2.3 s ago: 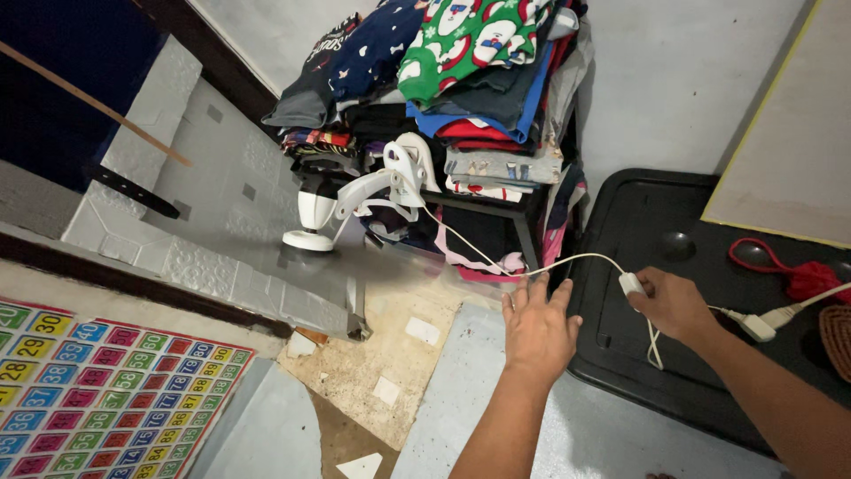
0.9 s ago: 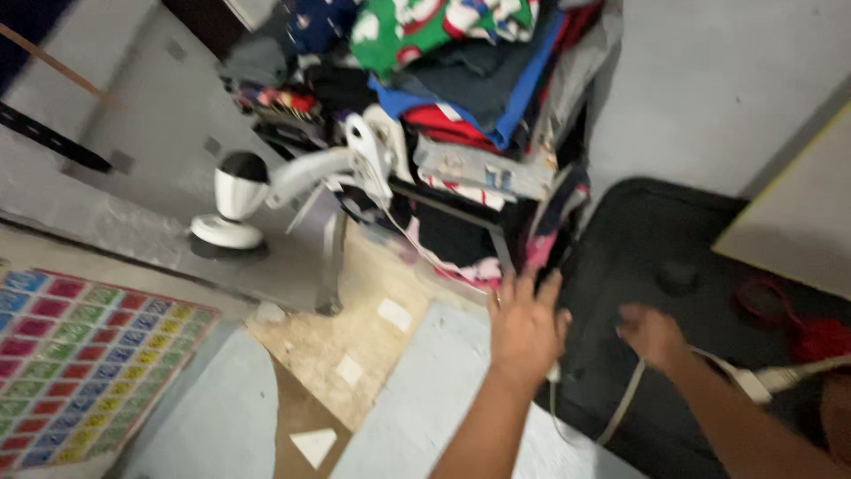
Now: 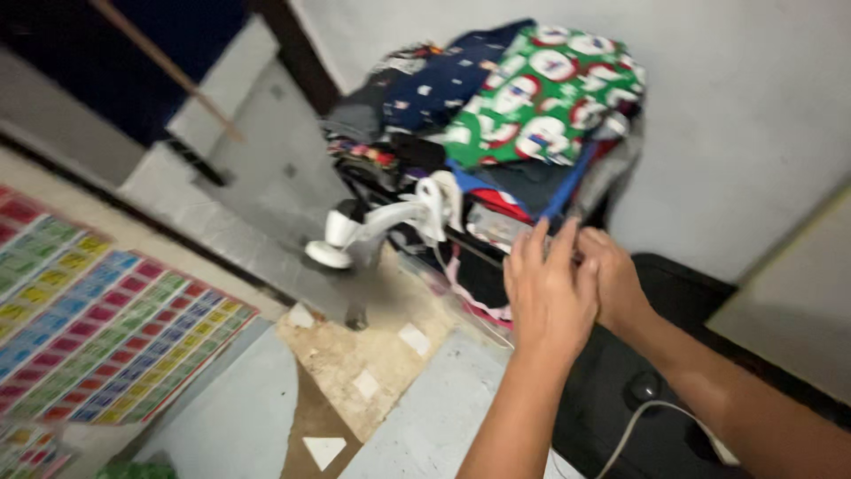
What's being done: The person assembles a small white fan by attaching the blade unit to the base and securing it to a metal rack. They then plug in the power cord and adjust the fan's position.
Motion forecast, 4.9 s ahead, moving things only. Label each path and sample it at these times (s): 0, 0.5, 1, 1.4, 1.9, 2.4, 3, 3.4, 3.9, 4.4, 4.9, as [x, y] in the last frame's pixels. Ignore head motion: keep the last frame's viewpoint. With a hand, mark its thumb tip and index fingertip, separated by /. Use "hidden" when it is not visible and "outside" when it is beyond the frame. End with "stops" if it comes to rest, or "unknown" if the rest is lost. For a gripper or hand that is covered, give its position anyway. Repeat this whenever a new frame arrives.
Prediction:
white clip fan with dark blades: [346, 229] [346, 229] [398, 219] [395, 220] [385, 217] [390, 213] [393, 212] [389, 215] [364, 231] stops
left hand: [593, 265]/[570, 220] [395, 197]/[354, 157] [370, 214]/[350, 189] [360, 203]/[355, 200] [357, 208]/[353, 198] [361, 197]/[356, 189] [367, 202]/[360, 181] [369, 205]/[368, 184] [408, 198]/[404, 183] [412, 211]/[417, 187] [415, 216]/[420, 188]
right hand: [561, 267]/[563, 251] [448, 212]/[454, 199] [436, 186]/[456, 171] [439, 188]/[462, 178] [443, 182]/[471, 175] [447, 189]/[472, 174] [441, 182]/[469, 174] [440, 185]/[467, 169] [441, 189]/[467, 175] [442, 194]/[466, 179] [440, 188]/[464, 177]

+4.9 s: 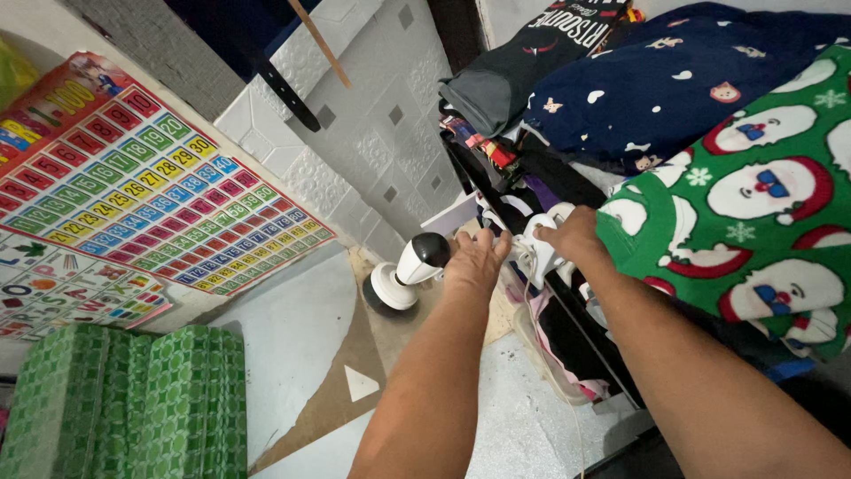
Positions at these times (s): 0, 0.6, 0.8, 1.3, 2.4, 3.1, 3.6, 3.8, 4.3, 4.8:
white clip fan with dark blades: [424, 258] [419, 271] [420, 269] [419, 269] [409, 267] [423, 258] [426, 244] [426, 250] stops
left hand: [488, 266]/[508, 232] [483, 270]/[506, 236] [478, 277]/[505, 237] [482, 272]/[507, 234] [460, 268]/[468, 224] [486, 264]/[503, 234] [496, 255]/[511, 228] [492, 256]/[512, 228] [497, 257]/[513, 229] [501, 257]/[516, 229]
right hand: [533, 235]/[570, 228] [535, 232]/[572, 226] [534, 234]/[572, 228] [534, 234]/[572, 228] [532, 226]/[578, 219] [534, 237]/[578, 225] [536, 239]/[573, 224] [535, 239]/[575, 223] [533, 232]/[570, 221] [527, 226]/[578, 199]

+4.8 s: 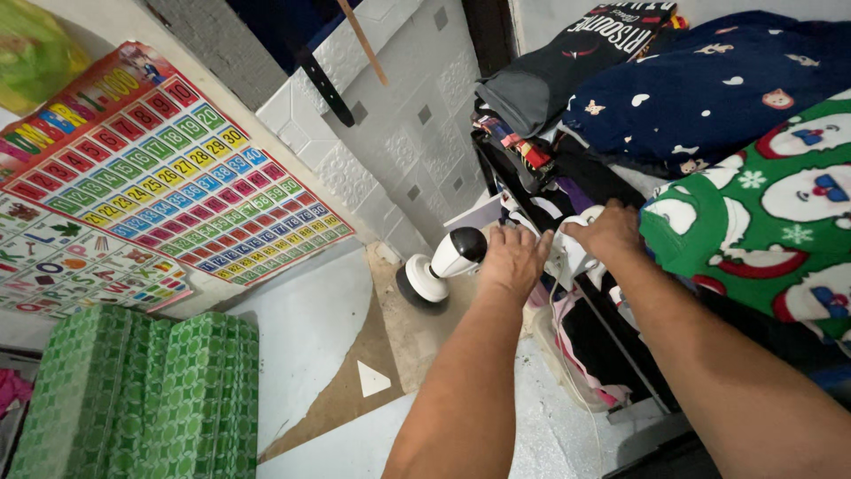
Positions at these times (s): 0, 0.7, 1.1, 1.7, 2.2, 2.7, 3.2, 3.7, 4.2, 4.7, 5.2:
white clip fan with dark blades: [459, 251] [468, 307] stops
left hand: [534, 256]/[550, 229] [513, 248]/[506, 192] [480, 264]/[465, 197] [352, 446]/[323, 332] outside outside outside outside outside outside outside
right hand: [560, 228]/[614, 204] [558, 232]/[577, 206] [535, 268]/[554, 231] [502, 458]/[538, 389] outside unknown

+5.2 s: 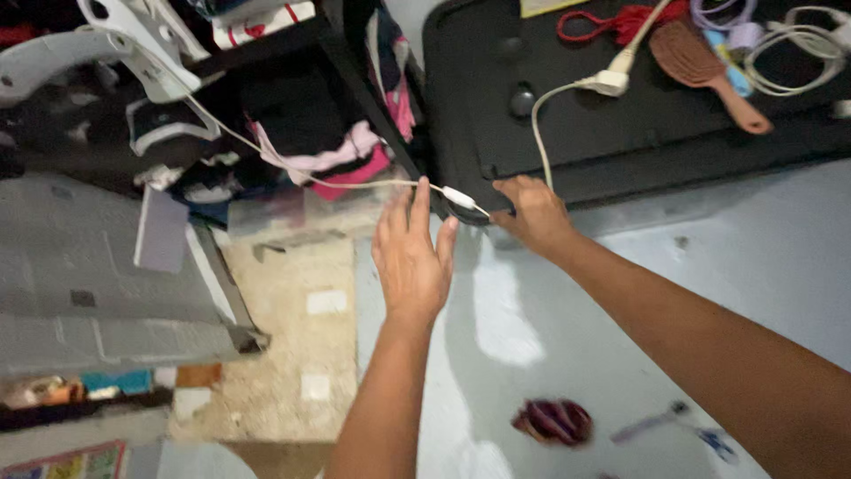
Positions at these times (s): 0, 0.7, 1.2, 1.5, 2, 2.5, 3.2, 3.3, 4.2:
white clip fan with dark blades: [40, 67] [40, 67] [40, 67] [40, 67] [40, 67] [40, 67] [40, 67] [40, 67] [143, 185]
white power cord with inline switch: [457, 198] [491, 203] [488, 199] [500, 194] stops
left hand: [455, 228]/[425, 185] [437, 203]/[407, 171] [423, 200]/[394, 171] [415, 203]/[385, 174] [374, 239]/[328, 186] unknown
right hand: [496, 222]/[500, 186] [500, 215]/[503, 208] [486, 207]/[494, 202] [496, 205]/[505, 201] [484, 134]/[493, 111] outside [27, 103]/[23, 58] [47, 85]/[50, 46] [77, 51]/outside

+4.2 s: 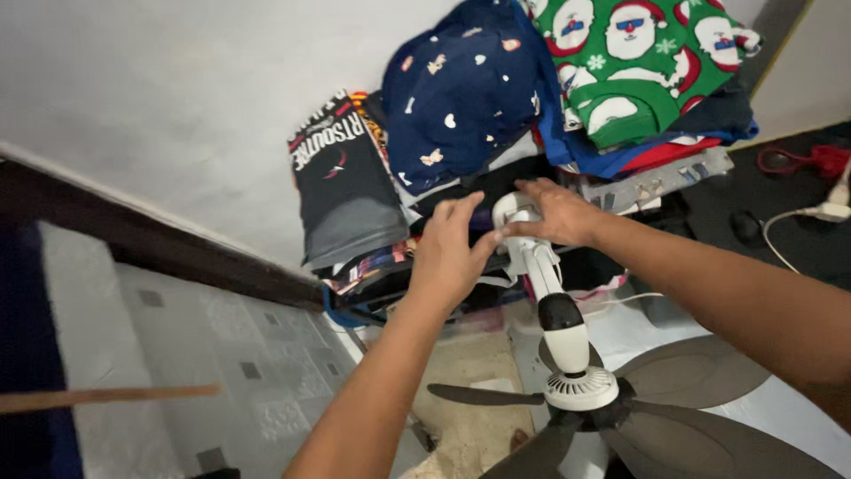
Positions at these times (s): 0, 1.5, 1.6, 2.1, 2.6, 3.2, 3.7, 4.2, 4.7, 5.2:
white clip fan with dark blades: [565, 338] [556, 340] [552, 337] [549, 304] [564, 304] [566, 327] [568, 343] [557, 287] [555, 290] [550, 294]
left hand: [501, 238]/[478, 193] [475, 228]/[465, 202] [479, 230]/[470, 203] [464, 242]/[453, 219] [478, 237]/[471, 241] [473, 212]/[486, 210] [489, 202]/[520, 194] [478, 232]/[475, 226] [503, 234]/[499, 212] [499, 222]/[497, 208]
right hand: [508, 231]/[522, 179] [507, 238]/[520, 192] [506, 238]/[519, 192] [509, 227]/[526, 204] [503, 219]/[524, 199] [500, 230]/[518, 200] [519, 245]/[530, 232] [505, 225]/[545, 225] [529, 230]/[532, 222] [508, 210]/[528, 202]

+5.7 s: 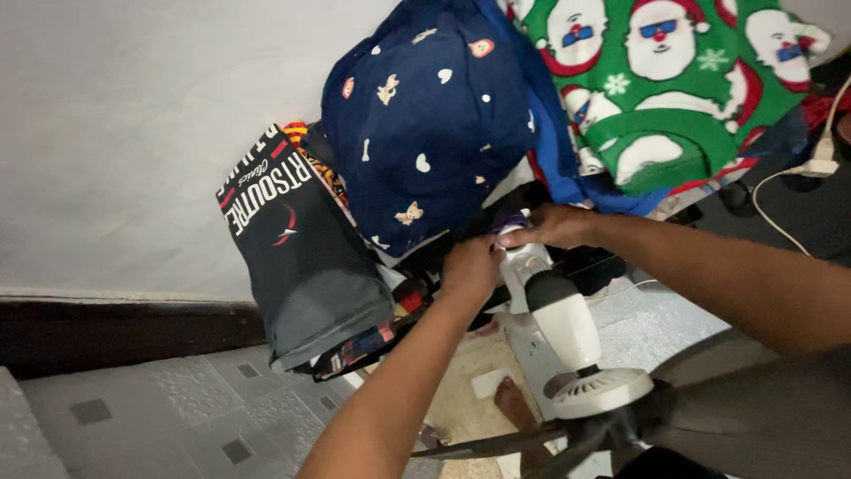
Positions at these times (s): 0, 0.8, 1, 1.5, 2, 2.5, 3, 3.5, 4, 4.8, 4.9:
white clip fan with dark blades: [564, 321] [546, 299] [546, 299] [546, 299] [546, 299] [508, 282] [509, 289] [533, 307] [534, 302] [539, 297] [531, 289]
left hand: [504, 250]/[496, 243] [536, 236]/[507, 191] [526, 256]/[479, 192] [582, 260]/[511, 162] [752, 190]/[622, 137] [598, 246]/[522, 219] [606, 304]/[548, 235] [630, 332]/[580, 250] [617, 330]/[570, 247] [615, 312]/[560, 244] [608, 309]/[555, 244]
right hand: [503, 242]/[527, 223] [562, 201]/[543, 212] [587, 195]/[551, 202] [622, 222]/[566, 223] [595, 206]/[578, 222] [547, 213]/[537, 210] [490, 219]/[499, 188] [493, 216]/[494, 178] [500, 216]/[502, 176] [486, 209]/[496, 175] [486, 214]/[498, 177]

